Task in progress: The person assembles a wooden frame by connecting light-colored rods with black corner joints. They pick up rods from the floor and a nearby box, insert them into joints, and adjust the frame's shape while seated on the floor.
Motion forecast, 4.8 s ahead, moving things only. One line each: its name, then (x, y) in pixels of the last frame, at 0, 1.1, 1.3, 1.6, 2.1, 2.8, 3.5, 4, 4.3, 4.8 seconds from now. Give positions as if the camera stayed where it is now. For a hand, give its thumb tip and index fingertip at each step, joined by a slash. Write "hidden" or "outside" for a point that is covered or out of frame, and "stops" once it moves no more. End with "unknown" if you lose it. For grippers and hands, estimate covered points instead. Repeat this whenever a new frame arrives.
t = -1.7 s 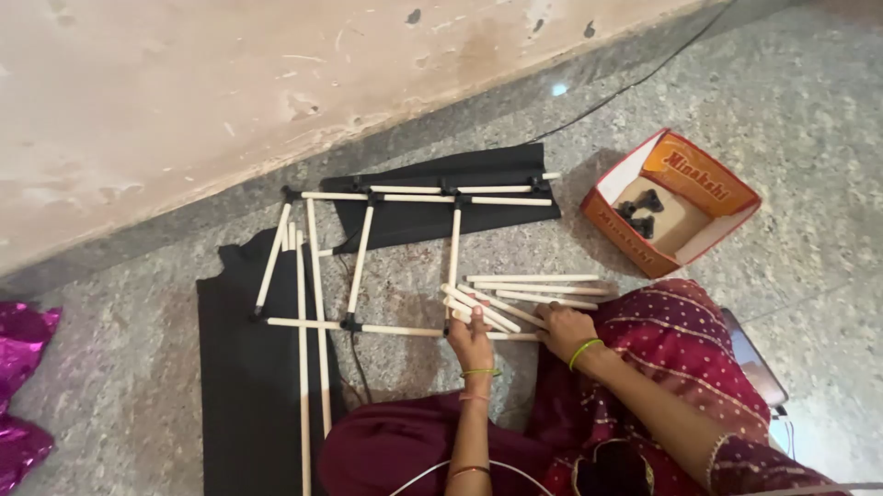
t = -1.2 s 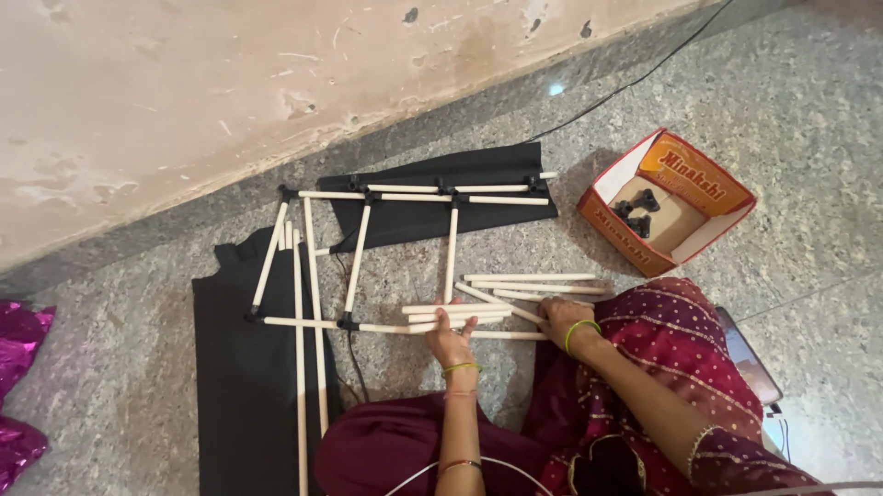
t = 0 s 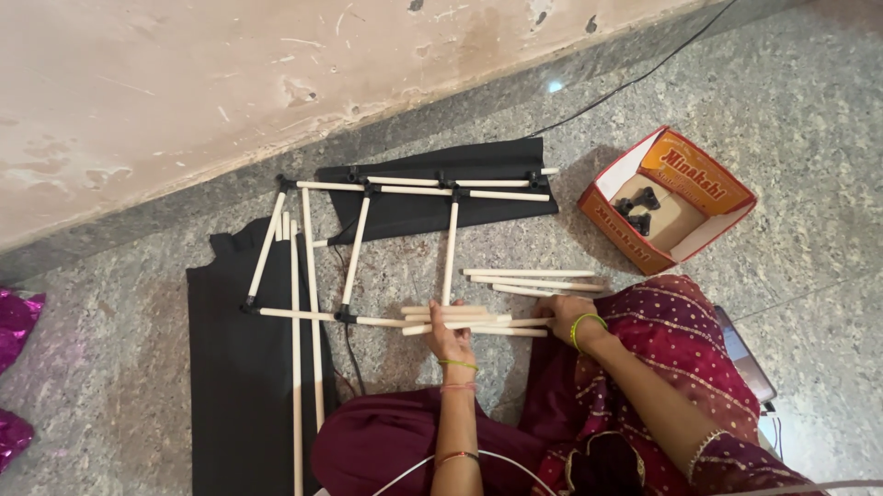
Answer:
bundle of short cream rods: (454, 318) (454, 311) (462, 310) (478, 307) (492, 302) (498, 308) (503, 305) (515, 291) (516, 294) (518, 299)
short cream rod: (537, 293) (528, 279) (518, 278) (497, 292) (499, 296) hidden hidden hidden hidden hidden
left hand: (431, 303)/(439, 302) (442, 300)/(442, 293) (454, 299)/(455, 290) (475, 298)/(470, 285) (498, 302)/(498, 292) (511, 304)/(500, 292) (476, 300)/(458, 284) (455, 296)/(471, 286) (457, 297)/(471, 284) (456, 294)/(472, 279)
right hand: (548, 322)/(539, 316) (552, 276)/(547, 276) (555, 272)/(545, 274) (541, 286)/(531, 285) (516, 338)/(509, 326) (512, 347)/(523, 348) (523, 320)/(521, 295) (572, 259)/(544, 268) (571, 257)/(543, 268) (569, 260)/(540, 262)

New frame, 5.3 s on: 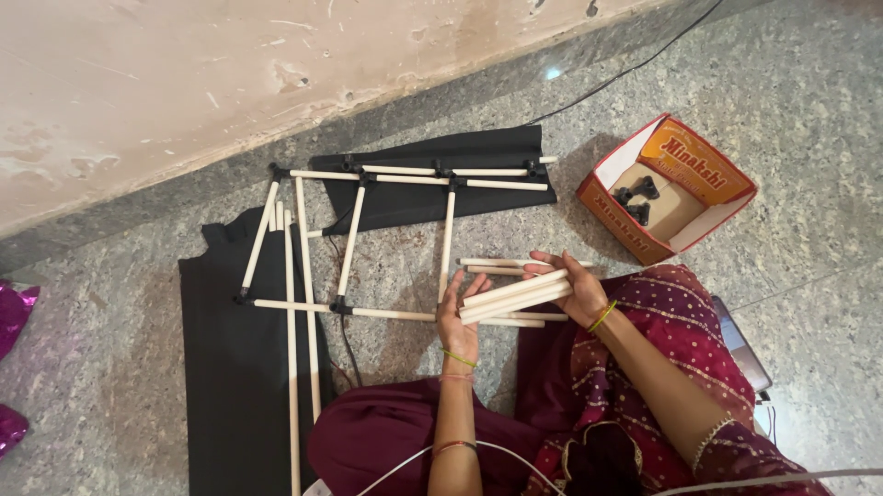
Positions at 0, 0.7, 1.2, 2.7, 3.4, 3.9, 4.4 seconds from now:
bundle of short cream rods: (515, 296) (512, 300) (514, 301) (510, 309) (654, 194) stops
right hand: (567, 252)/(532, 255) (555, 260)/(526, 261) (550, 262)/(523, 265) (530, 288)/(525, 295) (692, 209)/(672, 212) (691, 216)/(677, 218) (693, 213)/(686, 219)

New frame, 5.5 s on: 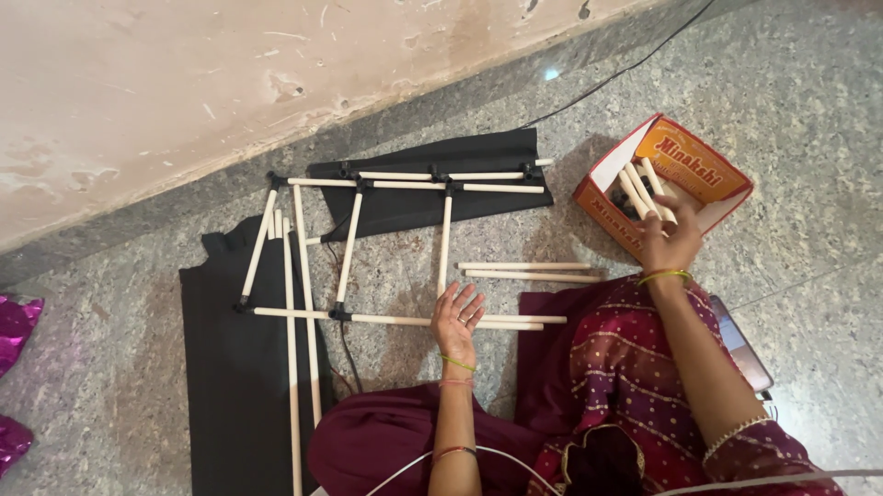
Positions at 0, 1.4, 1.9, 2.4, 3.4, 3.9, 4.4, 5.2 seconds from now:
pair of long cream rods: (527, 270) (525, 277) (523, 273) (522, 254) (509, 284) (508, 281) (507, 284) (529, 241)
left hand: (446, 295)/(456, 282) (448, 294)/(457, 285) (448, 295)/(457, 285) (456, 294)/(461, 286) (439, 295)/(446, 283) (426, 301)/(448, 285) stops
right hand: (654, 214)/(658, 201) (569, 285)/(558, 270) (555, 282)/(554, 274) (555, 281)/(550, 279) (576, 263)/(567, 262) (588, 254)/(572, 253) (577, 257)/(568, 259) (602, 241)/(592, 238)

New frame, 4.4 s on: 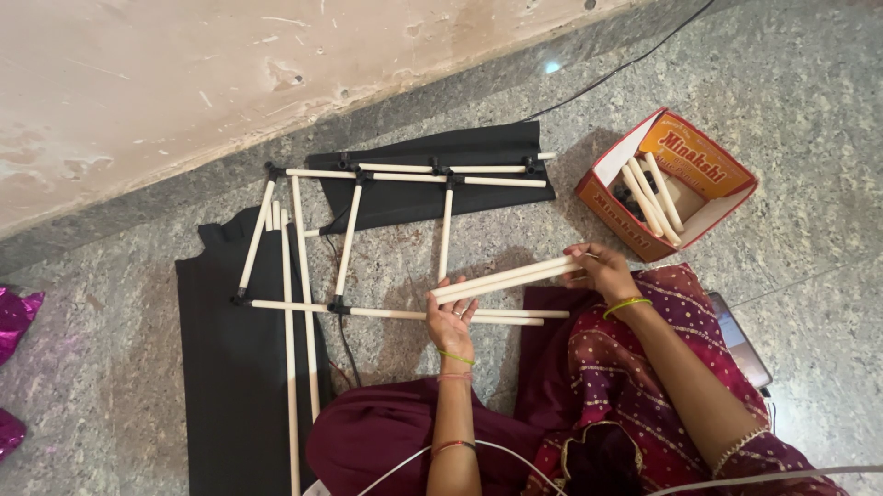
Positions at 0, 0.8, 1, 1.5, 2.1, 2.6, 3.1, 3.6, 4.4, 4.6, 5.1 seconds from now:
pair of long cream rods: (506, 278) (529, 235) (558, 205) (643, 171) (663, 176) (660, 177) stops
left hand: (425, 295)/(446, 280) (425, 293)/(448, 279) (425, 294)/(448, 279) (427, 294)/(450, 280) (428, 293)/(450, 281) (427, 293)/(450, 280) (427, 293)/(449, 280) (428, 294)/(449, 283) (427, 316)/(408, 320) (440, 310)/(422, 318) (437, 305)/(435, 306)
right hand: (577, 252)/(568, 254) (602, 236)/(592, 233) (632, 223)/(620, 222) (709, 212)/(701, 207) (725, 221)/(715, 216) (727, 221)/(726, 217) (721, 214)/(728, 206) (607, 235)/(602, 223) (538, 315)/(528, 303) stops

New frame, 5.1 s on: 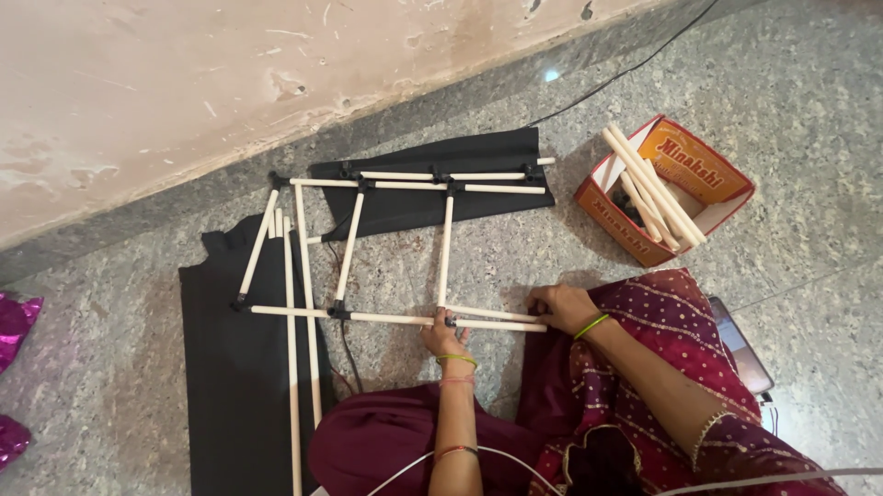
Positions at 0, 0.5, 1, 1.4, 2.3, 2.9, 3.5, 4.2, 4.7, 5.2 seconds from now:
long cream rod: (508, 316) (507, 299) (523, 260) (569, 216) (636, 180) (635, 178) (634, 189) stops
left hand: (439, 310)/(437, 311) (440, 308)/(439, 309) (442, 306)/(441, 308) (443, 307)/(441, 309) (443, 307)/(441, 308) (442, 307)/(440, 309) (441, 307)/(442, 308) (437, 307)/(439, 307) (442, 303)/(446, 300) (444, 293)/(450, 286)
right hand: (541, 320)/(533, 305) (540, 306)/(536, 300) (567, 265)/(557, 258) (628, 225)/(618, 223) (677, 218)/(680, 211) (673, 222)/(703, 211) (603, 246)/(609, 221) (518, 326)/(516, 322) (529, 315)/(523, 308) (535, 290)/(534, 281)

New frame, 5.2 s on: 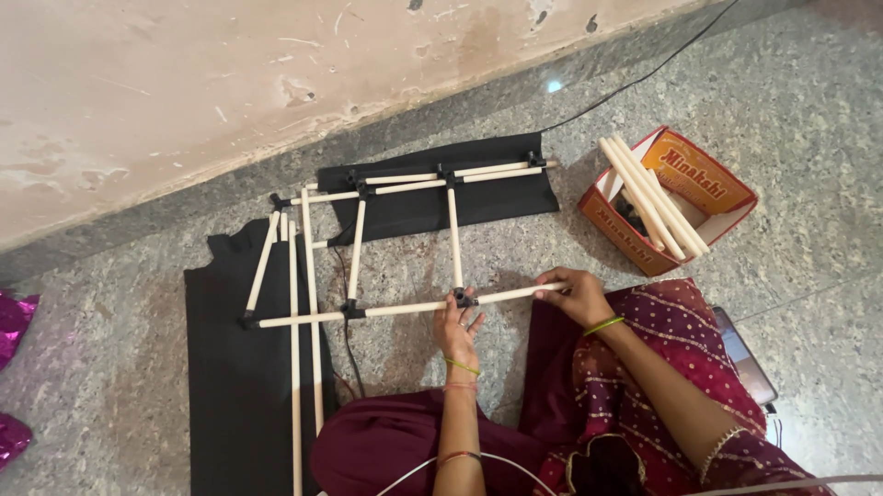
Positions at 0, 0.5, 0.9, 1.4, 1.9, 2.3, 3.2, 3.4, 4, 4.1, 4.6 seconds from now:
right hand: (540, 296)/(539, 287) (540, 304)/(535, 308) (531, 318)/(526, 327) (522, 334)/(513, 338) (534, 308)/(525, 294) (544, 297)/(553, 313) (552, 285)/(553, 277) (552, 283)/(553, 276) (552, 281)/(553, 272) (550, 280)/(550, 274) (547, 288)/(553, 298)

